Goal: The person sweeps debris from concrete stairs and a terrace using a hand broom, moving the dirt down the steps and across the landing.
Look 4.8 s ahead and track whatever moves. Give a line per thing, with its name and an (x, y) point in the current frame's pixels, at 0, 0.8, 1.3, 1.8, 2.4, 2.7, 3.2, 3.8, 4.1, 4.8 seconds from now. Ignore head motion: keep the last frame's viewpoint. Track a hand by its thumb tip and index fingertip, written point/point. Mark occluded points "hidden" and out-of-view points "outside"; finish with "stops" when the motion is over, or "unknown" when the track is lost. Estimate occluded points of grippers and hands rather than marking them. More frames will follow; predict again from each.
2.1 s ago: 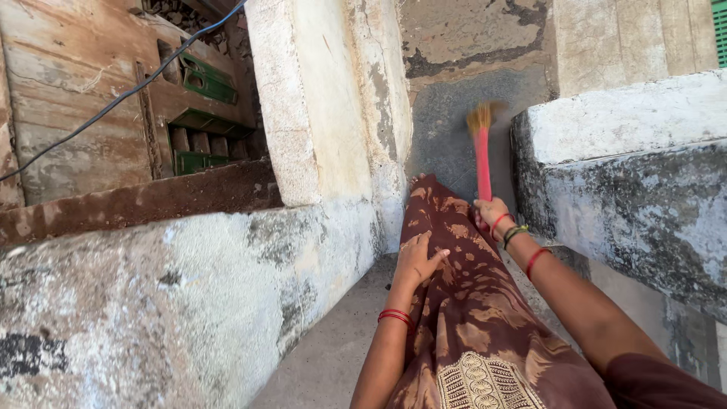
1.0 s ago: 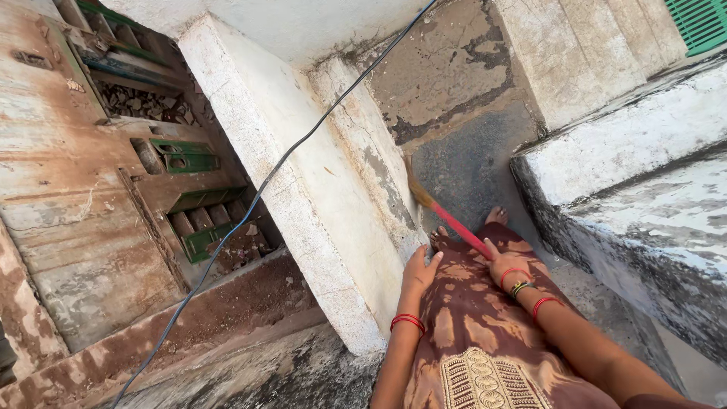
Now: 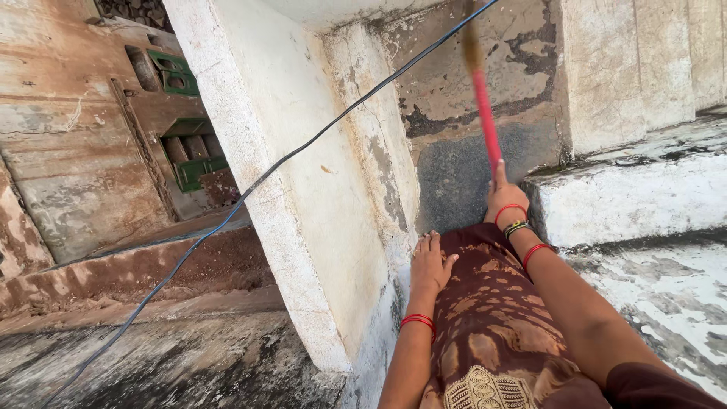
hand broom with pink handle: (483, 102) (452, 157) (540, 169) (634, 210) (552, 184) (637, 129) (600, 149) (640, 106) (593, 86) (586, 116)
left hand: (455, 256)/(435, 232) (462, 252)/(440, 229) (470, 249)/(446, 223) (503, 222)/(484, 188) (490, 76)/(485, 44) (520, 16)/outside outside outside outside outside
right hand: (493, 181)/(504, 158) (510, 211)/(505, 188) (605, 245)/(594, 218) (605, 252)/(616, 248) (541, 218)/(530, 224) (584, 187)/(580, 201) (575, 153)/(567, 165) (591, 149)/(597, 145) (588, 148)/(592, 133) (546, 124)/(543, 136)

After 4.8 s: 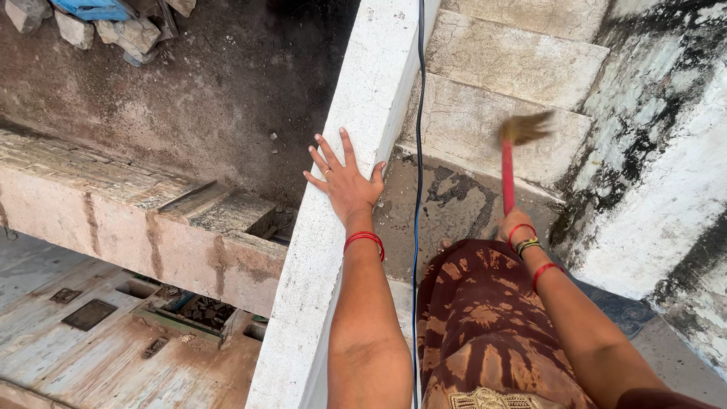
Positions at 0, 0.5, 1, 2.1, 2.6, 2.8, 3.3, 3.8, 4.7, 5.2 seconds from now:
hand broom with pink handle: (507, 165) (539, 210) (474, 179) (526, 76) (509, 81) (492, 77) (487, 41) (535, 72) (607, 59) outside
left hand: (382, 163)/(342, 130) (381, 166)/(340, 134) (382, 169)/(341, 136) (391, 155)/(351, 125) outside outside outside outside outside outside
right hand: (500, 220)/(510, 219) (518, 239)/(523, 254) (525, 230)/(527, 214) (558, 117)/(570, 114) (566, 107)/(563, 94) (538, 125)/(542, 109) (552, 88)/(551, 74) (612, 95)/(604, 85) (644, 107)/(654, 98) (550, 3)/(547, 6)

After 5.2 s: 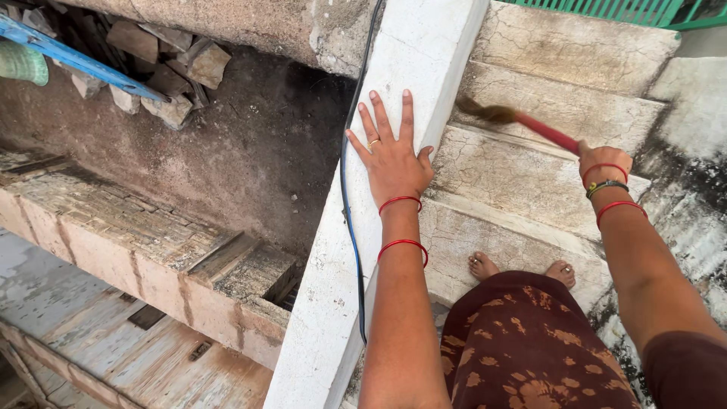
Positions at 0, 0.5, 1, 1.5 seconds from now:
hand broom with pink handle: (530, 123) (619, 123) (565, 143) (652, 143)
right hand: (576, 158)/(573, 152) (625, 182)/(639, 180) (575, 189)/(584, 186) (630, 201)/(647, 200)

